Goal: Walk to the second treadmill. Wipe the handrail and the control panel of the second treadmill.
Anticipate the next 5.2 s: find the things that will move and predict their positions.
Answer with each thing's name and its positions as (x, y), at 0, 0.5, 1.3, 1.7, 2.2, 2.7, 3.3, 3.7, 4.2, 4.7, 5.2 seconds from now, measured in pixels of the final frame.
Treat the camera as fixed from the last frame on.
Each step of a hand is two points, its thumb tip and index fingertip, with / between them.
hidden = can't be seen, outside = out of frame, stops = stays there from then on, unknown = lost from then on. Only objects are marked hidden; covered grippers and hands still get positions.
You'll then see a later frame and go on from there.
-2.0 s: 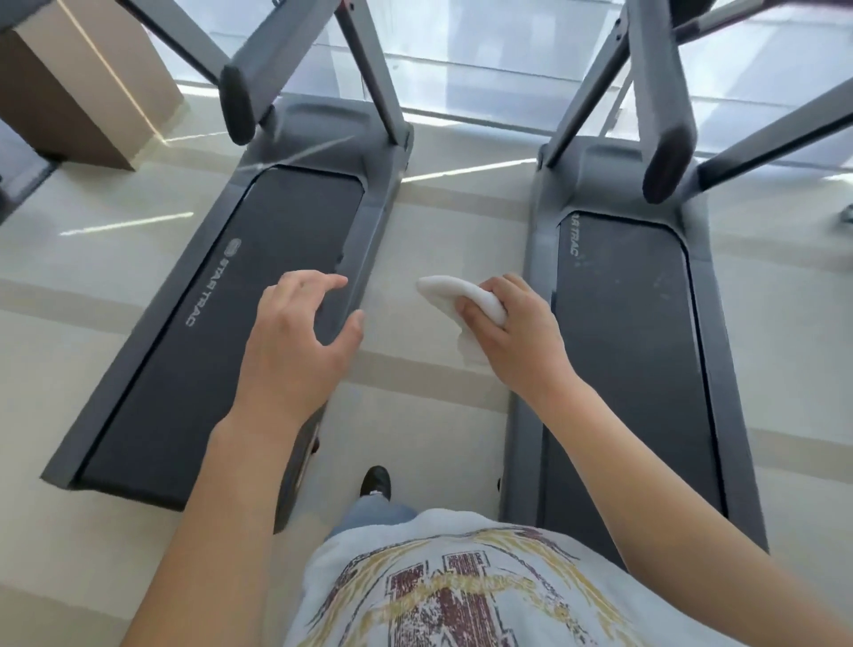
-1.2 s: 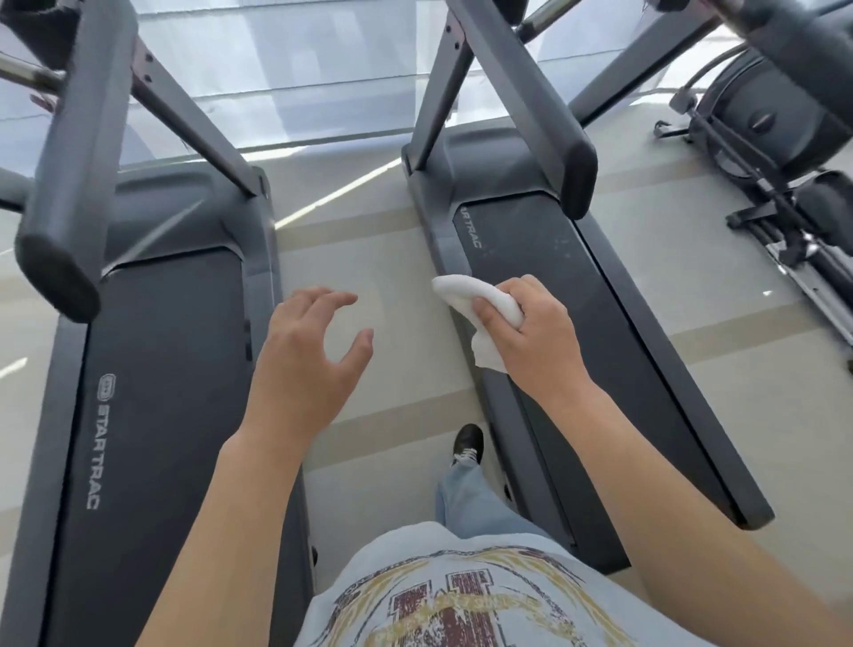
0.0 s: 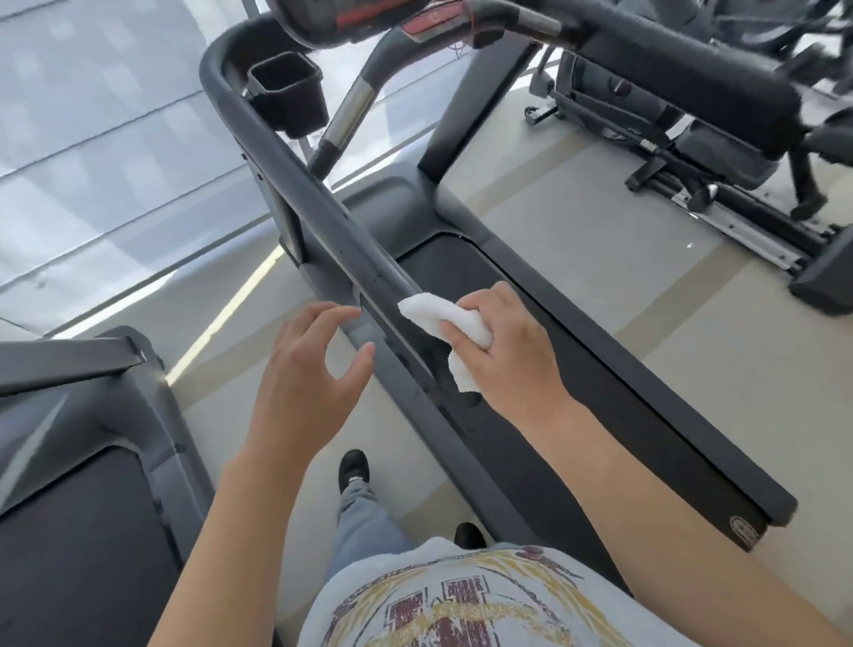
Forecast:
white cleaning cloth: (450, 326) (369, 261) (358, 243) (360, 233) (382, 255) (416, 286) (456, 354) (455, 326) (439, 319) (347, 198) (285, 134)
left hand: (367, 348)/(359, 315) (319, 233)/(323, 198) (333, 236)/(348, 214) (336, 240)/(353, 192) (338, 252)/(360, 225) (379, 294)/(398, 261) (399, 317)/(413, 275) (399, 319)/(413, 279) (379, 295)/(400, 262) (295, 193)/(310, 175) (267, 165)/(277, 141)
right hand: (449, 319)/(461, 317) (373, 259)/(395, 260) (356, 229)/(380, 244) (358, 216)/(381, 236) (383, 236)/(396, 260) (426, 270)/(433, 297) (462, 346)/(466, 372) (469, 307)/(470, 336) (441, 309)/(453, 337) (348, 205)/(352, 216) (280, 135)/(295, 143)

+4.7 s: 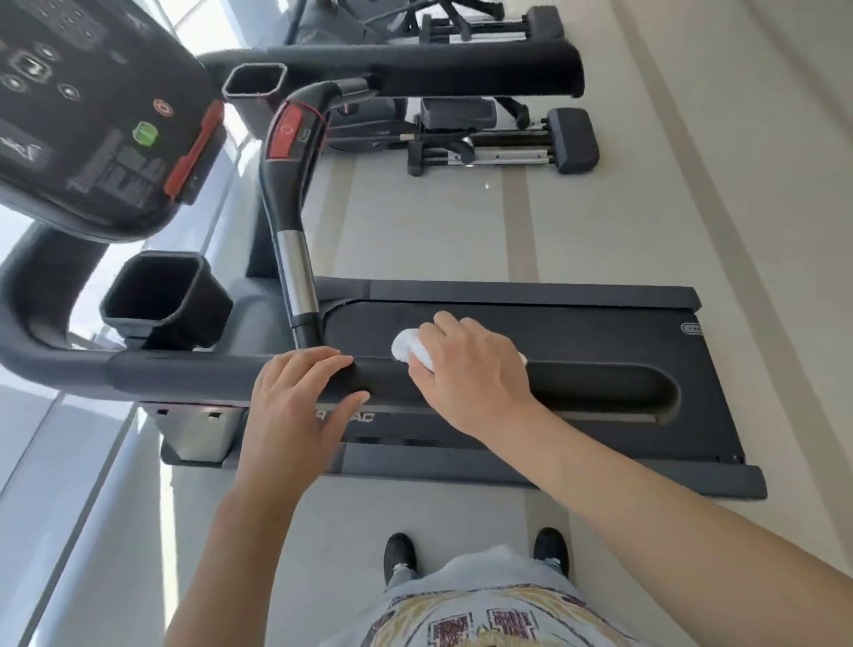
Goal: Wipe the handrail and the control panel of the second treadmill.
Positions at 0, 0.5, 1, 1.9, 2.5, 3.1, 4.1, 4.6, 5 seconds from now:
white cleaning cloth: (418, 348) (266, 346) (492, 364) (617, 363) (588, 366) (538, 348) (120, 350) (199, 372) (140, 377)
left hand: (360, 392)/(345, 362) (269, 396)/(254, 362) (388, 392)/(370, 360) (578, 406)/(543, 363) (579, 408)/(533, 363) (508, 397)/(483, 360) (99, 395)/(92, 364) (131, 390)/(101, 364) (134, 390)/(103, 364)
right hand: (424, 355)/(444, 360) (265, 351)/(285, 346) (498, 352)/(521, 369) (599, 347)/(633, 364) (553, 344)/(569, 366) (550, 352)/(572, 356) (125, 360)/(138, 340) (191, 364)/(217, 358) (146, 376)/(148, 356)

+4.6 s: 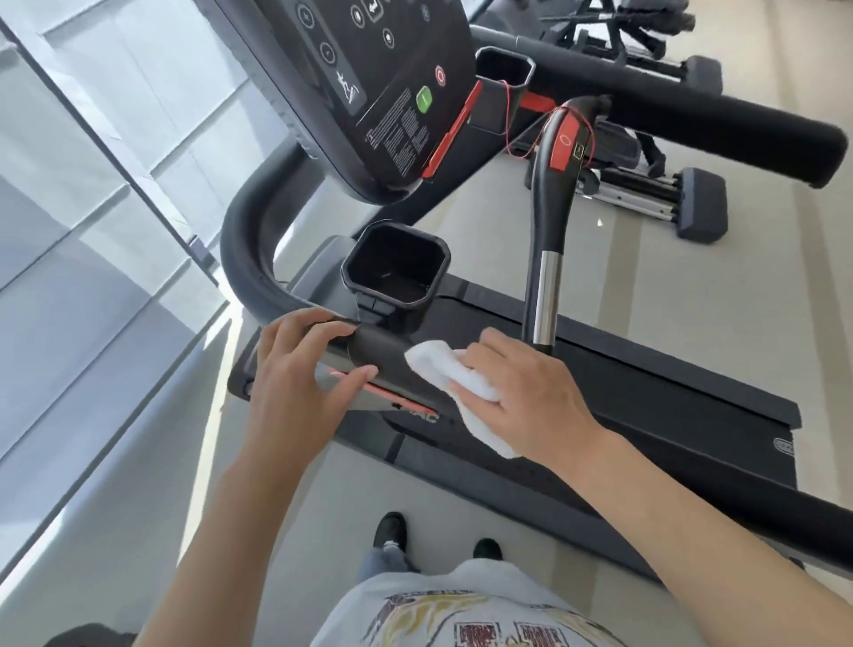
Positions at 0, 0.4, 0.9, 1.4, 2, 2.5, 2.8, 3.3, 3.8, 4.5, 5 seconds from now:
white cleaning cloth: (458, 382) (395, 364) (342, 344) (221, 272) (398, 353) (516, 401) (460, 350) (720, 458) (638, 450) (738, 443) (768, 481)
left hand: (370, 369)/(349, 332) (369, 369)/(350, 333) (272, 339)/(251, 297) (212, 301)/(192, 260) (365, 349)/(367, 326) (462, 369)/(449, 356) (421, 330)/(419, 359) (633, 435)/(620, 424) (621, 402)/(608, 430) (635, 409)/(608, 434) (616, 466)/(631, 425)
right hand: (459, 373)/(475, 371) (399, 365)/(409, 346) (347, 335)/(361, 330) (207, 255)/(223, 239) (398, 344)/(418, 353) (525, 392)/(532, 398) (456, 342)/(472, 349) (719, 432)/(747, 464) (619, 403)/(642, 424) (742, 446)/(768, 471) (789, 483)/(795, 503)

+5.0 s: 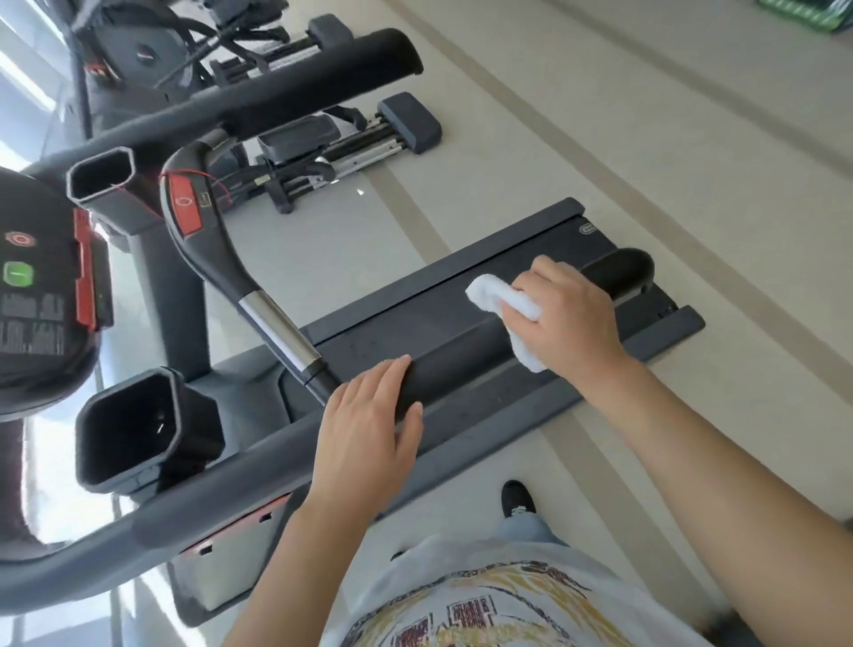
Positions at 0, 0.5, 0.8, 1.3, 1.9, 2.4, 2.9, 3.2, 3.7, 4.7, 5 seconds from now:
white cleaning cloth: (508, 310) (280, 426) (203, 465) (88, 511) (119, 412) (25, 486) (87, 509) (153, 432) (115, 457) (135, 385) (135, 377)
left hand: (415, 402)/(406, 361) (272, 484)/(275, 436) (168, 521)/(189, 484) (26, 539)/(38, 574) (25, 550)/(51, 566) (23, 554)/(50, 562) (16, 553)/(46, 564) (31, 551)/(51, 559) (23, 556)/(50, 560) stops
right hand: (516, 300)/(530, 308) (284, 425)/(305, 426) (212, 465)/(229, 464) (68, 503)/(83, 481) (117, 406)/(132, 413) (12, 485)/(44, 467) (71, 514)/(105, 499) (140, 432)/(171, 426) (108, 458)/(143, 452) (105, 364)/(140, 364) (110, 350)/(131, 364)

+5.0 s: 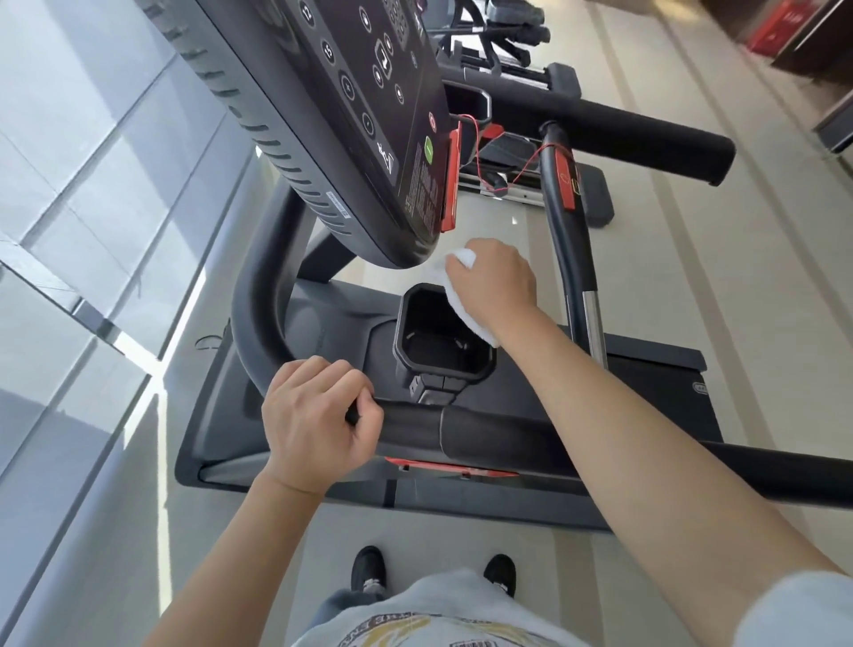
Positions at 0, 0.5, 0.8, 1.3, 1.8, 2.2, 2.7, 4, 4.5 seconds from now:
white cleaning cloth: (464, 291) (465, 288) (446, 295) (459, 338) (607, 387) (595, 348) (572, 297) (615, 307) (566, 250)
left hand: (350, 382)/(355, 400) (351, 383)/(356, 400) (351, 386)/(355, 402) (405, 372)/(416, 378) (540, 351)/(548, 348) (555, 349)/(561, 333) (546, 336)/(547, 323) (552, 346)/(558, 332) (549, 343)/(553, 330)
right hand: (460, 257)/(475, 280) (464, 256)/(481, 283) (439, 268)/(456, 283) (464, 339)/(494, 359) (610, 389)/(618, 389) (589, 330)/(597, 331) (564, 282)/(579, 279) (617, 271)/(619, 284) (559, 233)/(572, 237)

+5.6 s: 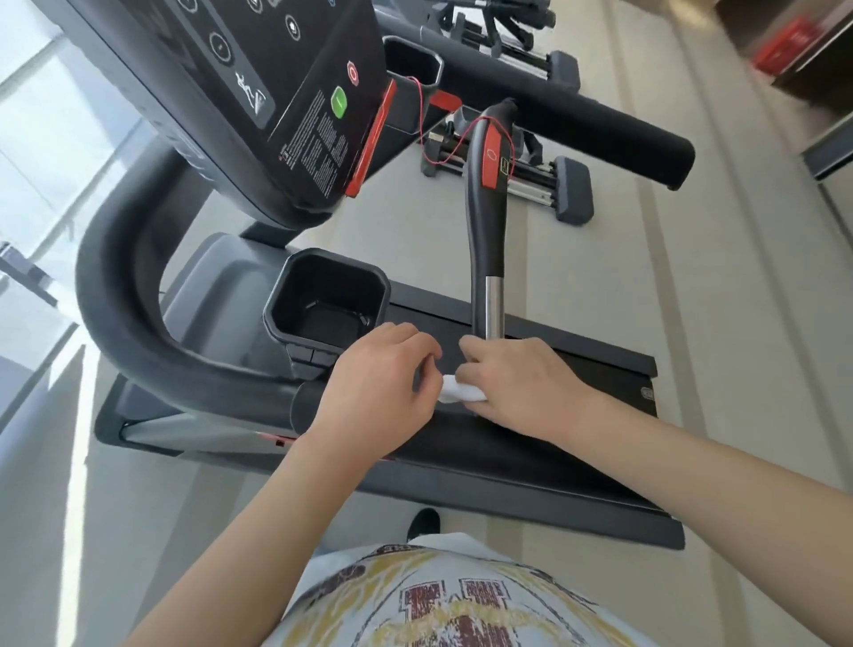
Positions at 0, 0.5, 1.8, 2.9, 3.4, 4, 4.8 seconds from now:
white cleaning cloth: (461, 391) (472, 321) (489, 227) (474, 393) (360, 399) (594, 453) (846, 551)
left hand: (426, 359)/(431, 359) (427, 360)/(435, 359) (495, 360)/(494, 330) (407, 425)/(412, 406) (326, 433)/(346, 397) (555, 479)/(570, 444) (744, 525)/(747, 493)
right hand: (472, 401)/(488, 396) (473, 313)/(484, 308) (487, 218)/(495, 216) (471, 399)/(492, 420) (359, 401)/(379, 402) (592, 459)/(616, 478) (850, 546)/outside

